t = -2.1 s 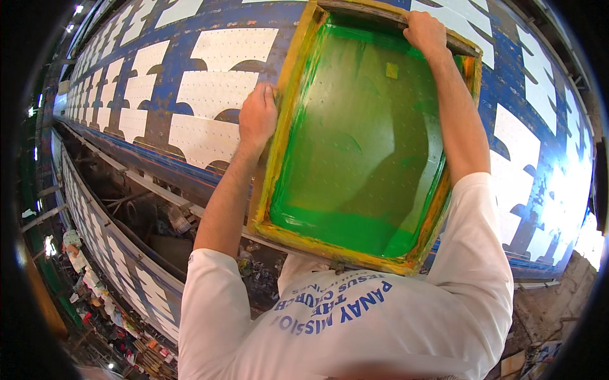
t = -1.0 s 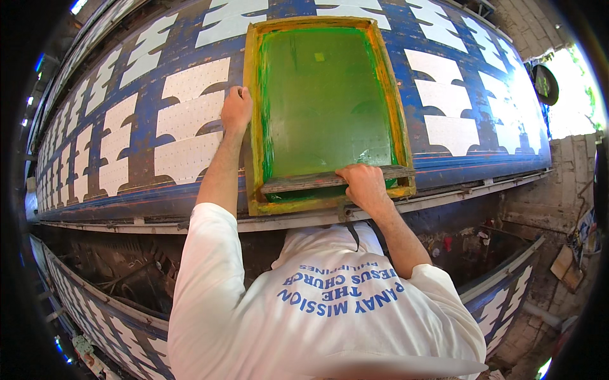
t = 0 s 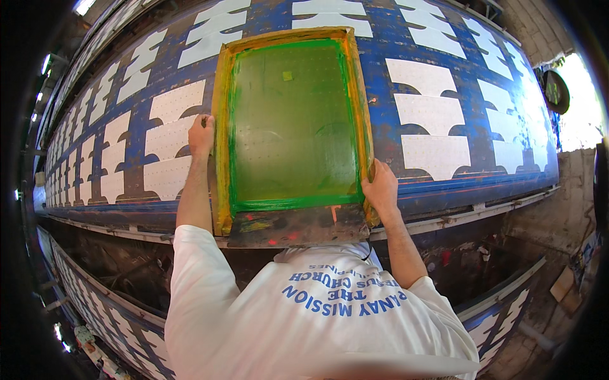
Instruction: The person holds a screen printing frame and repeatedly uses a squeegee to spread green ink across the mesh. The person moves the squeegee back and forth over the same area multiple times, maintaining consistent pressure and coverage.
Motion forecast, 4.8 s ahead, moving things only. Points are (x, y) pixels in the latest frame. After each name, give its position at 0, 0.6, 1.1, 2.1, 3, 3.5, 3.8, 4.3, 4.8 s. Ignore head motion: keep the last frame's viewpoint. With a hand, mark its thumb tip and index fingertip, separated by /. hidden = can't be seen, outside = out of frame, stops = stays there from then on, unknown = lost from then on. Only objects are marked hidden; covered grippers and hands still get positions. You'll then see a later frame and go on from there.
yellow screen printing frame with green mesh: (293, 128) (344, 121) (422, 124) (412, 123) (420, 129) (417, 124) (413, 127) stops
paint-stained wooden squeegee: (297, 225) (352, 217) (430, 210) (435, 211) (437, 202) (420, 115) (406, 61) (398, 40) (419, 104)
left hand: (211, 116)/(208, 117) (253, 92)/(246, 92) (349, 93)/(338, 94) (353, 97)/(341, 97) (361, 95)/(349, 95) (350, 93)/(343, 100) (349, 97)/(341, 105) (348, 99)/(339, 107) (350, 95)/(341, 101)
right hand: (364, 177)/(376, 159) (422, 161)/(427, 146) (475, 167)/(476, 155) (469, 189)/(472, 168) (456, 205)/(445, 193) (434, 119)/(427, 111) (416, 65)/(414, 61) (405, 42)/(404, 37) (434, 107)/(428, 104)

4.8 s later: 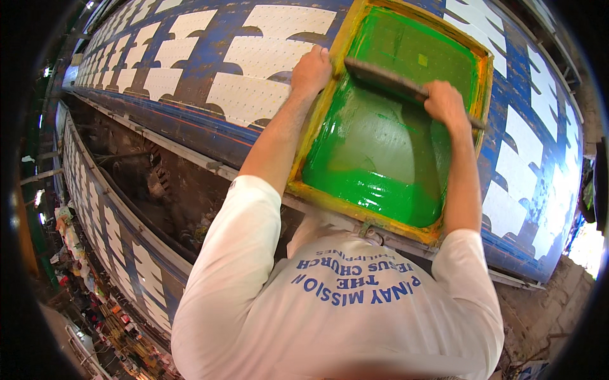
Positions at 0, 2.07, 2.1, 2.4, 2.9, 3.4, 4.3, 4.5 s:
yellow screen printing frame with green mesh: (395, 116) (403, 117) (403, 117) (410, 111) (479, 147) (508, 175) (510, 186) (494, 175)
paint-stained wooden squeegee: (414, 91) (364, 215) (364, 215) (365, 213) (447, 236) (475, 253) stops
left hand: (326, 50)/(320, 55) (321, 57)/(312, 54) (321, 59)/(312, 56) (317, 55)/(308, 52) (418, 70)/(403, 62) (472, 119)/(460, 107) stops
right hand: (430, 100)/(425, 96) (438, 208)/(450, 192) (438, 210)/(449, 193) (448, 211)/(461, 195) (503, 225)/(509, 212) (513, 241)/(521, 230) (506, 259)/(519, 245) (480, 279)/(489, 260)

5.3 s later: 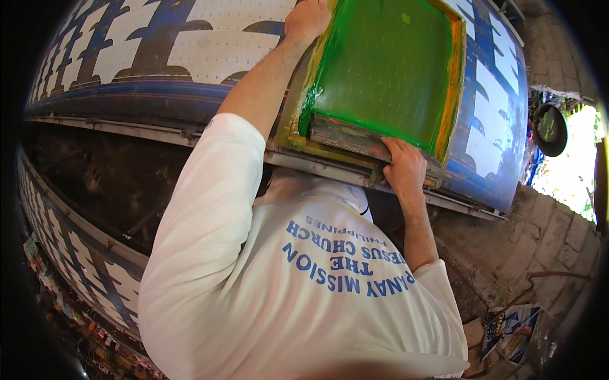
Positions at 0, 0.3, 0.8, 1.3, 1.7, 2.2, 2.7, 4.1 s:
yellow screen printing frame with green mesh: (383, 76) (384, 68) (382, 63) (380, 65) (380, 65) (383, 67) (383, 67) (389, 66)
paint-stained wooden squeegee: (376, 147) (390, 96) (405, 8) (406, 5) outside (400, 44) (374, 140) (360, 158)
left hand: (323, 1)/(316, 4) (317, 3)/(315, 8) (310, 5)/(305, 10) (307, 6)/(302, 11) (304, 7)/(299, 13) (312, 5)/(306, 10) (324, 5)/(314, 7) (305, 6)/(293, 4)
right hand: (394, 162)/(386, 139) (400, 108)/(394, 89) (406, 12)/(407, 9) (406, 9)/(405, 6) outside (407, 49)/(404, 47) (382, 149)/(377, 131) (423, 154)/(434, 137)

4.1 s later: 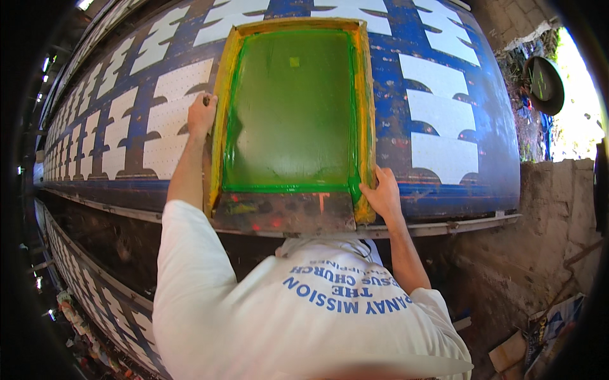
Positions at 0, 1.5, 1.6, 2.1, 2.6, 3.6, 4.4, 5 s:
yellow screen printing frame with green mesh: (293, 116) (436, 121) (437, 123) (440, 129) (424, 143) (430, 128) stops
paint-stained wooden squeegee: (284, 213) (440, 213) (441, 214) (441, 211) (440, 209) (435, 137) (423, 69) (421, 53)
left hand: (214, 96)/(209, 96) (360, 92)/(345, 86) (364, 92)/(349, 86) (365, 93)/(350, 88) (369, 90)/(352, 83) (366, 83)/(362, 90) (362, 90)/(355, 96) (367, 92)/(357, 96)
right hand: (362, 187)/(371, 165) (480, 190)/(483, 172) (480, 192)/(483, 174) (479, 191)/(489, 172) (455, 223)/(445, 214) (448, 142)/(437, 129) (431, 72)/(427, 68) (429, 56)/(426, 53)

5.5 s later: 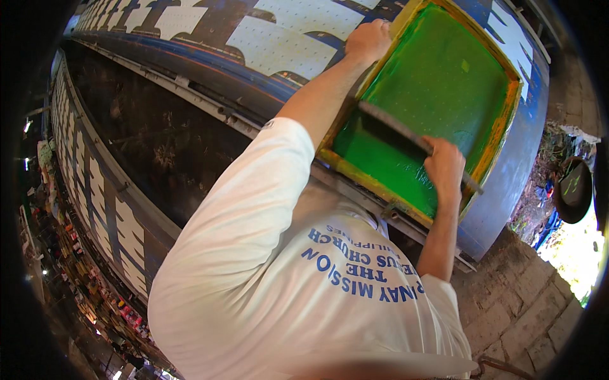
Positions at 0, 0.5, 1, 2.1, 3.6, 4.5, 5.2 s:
yellow screen printing frame with green mesh: (430, 109) (434, 105) (429, 104) (434, 109) (500, 188) (501, 192) (513, 197)
paint-stained wooden squeegee: (419, 144) (407, 173) (380, 185) (372, 189) (444, 238) (460, 252) (487, 255)
left hand: (385, 27)/(379, 31) (392, 30)/(386, 30) (385, 32)/(374, 27) (378, 34)/(366, 30) (491, 113)/(477, 98) (471, 143)/(456, 131) (472, 206)/(454, 200)
right hand: (435, 157)/(426, 140) (422, 189)/(413, 169) (409, 216)/(420, 193) (449, 202)/(458, 195) (499, 257)/(510, 244) (516, 238)/(522, 220) (530, 213)/(533, 190)

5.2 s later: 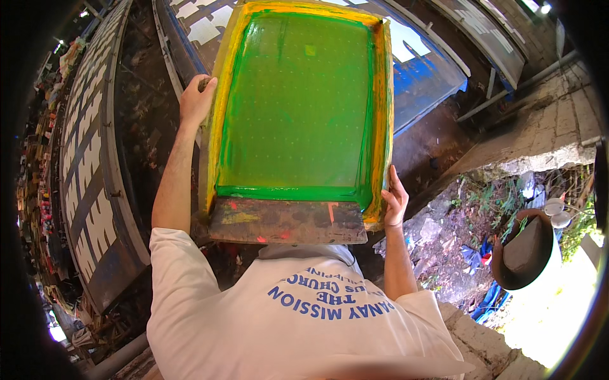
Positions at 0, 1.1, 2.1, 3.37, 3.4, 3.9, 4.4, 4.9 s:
yellow screen printing frame with green mesh: (298, 114) (416, 58) (463, 45) (444, 66) (444, 68) (415, 56) (401, 47) (400, 52)
paint-stained wooden squeegee: (287, 221) (395, 139) (458, 102) (476, 72) (475, 73) (442, 49) (427, 43) (427, 45)
left hand: (213, 80)/(207, 80) (348, 22)/(338, 22) (425, 15)/(414, 13) (470, 125)/(466, 138) (472, 131)/(469, 144) (438, 113)/(438, 133) (427, 96)/(431, 112) (423, 103)/(427, 119)
right hand: (383, 192)/(392, 166) (465, 128)/(465, 114) (499, 84)/(495, 77) (442, 41)/(429, 33) (441, 41)/(428, 33) (396, 18)/(381, 12) (383, 16)/(369, 12) (383, 18)/(370, 15)

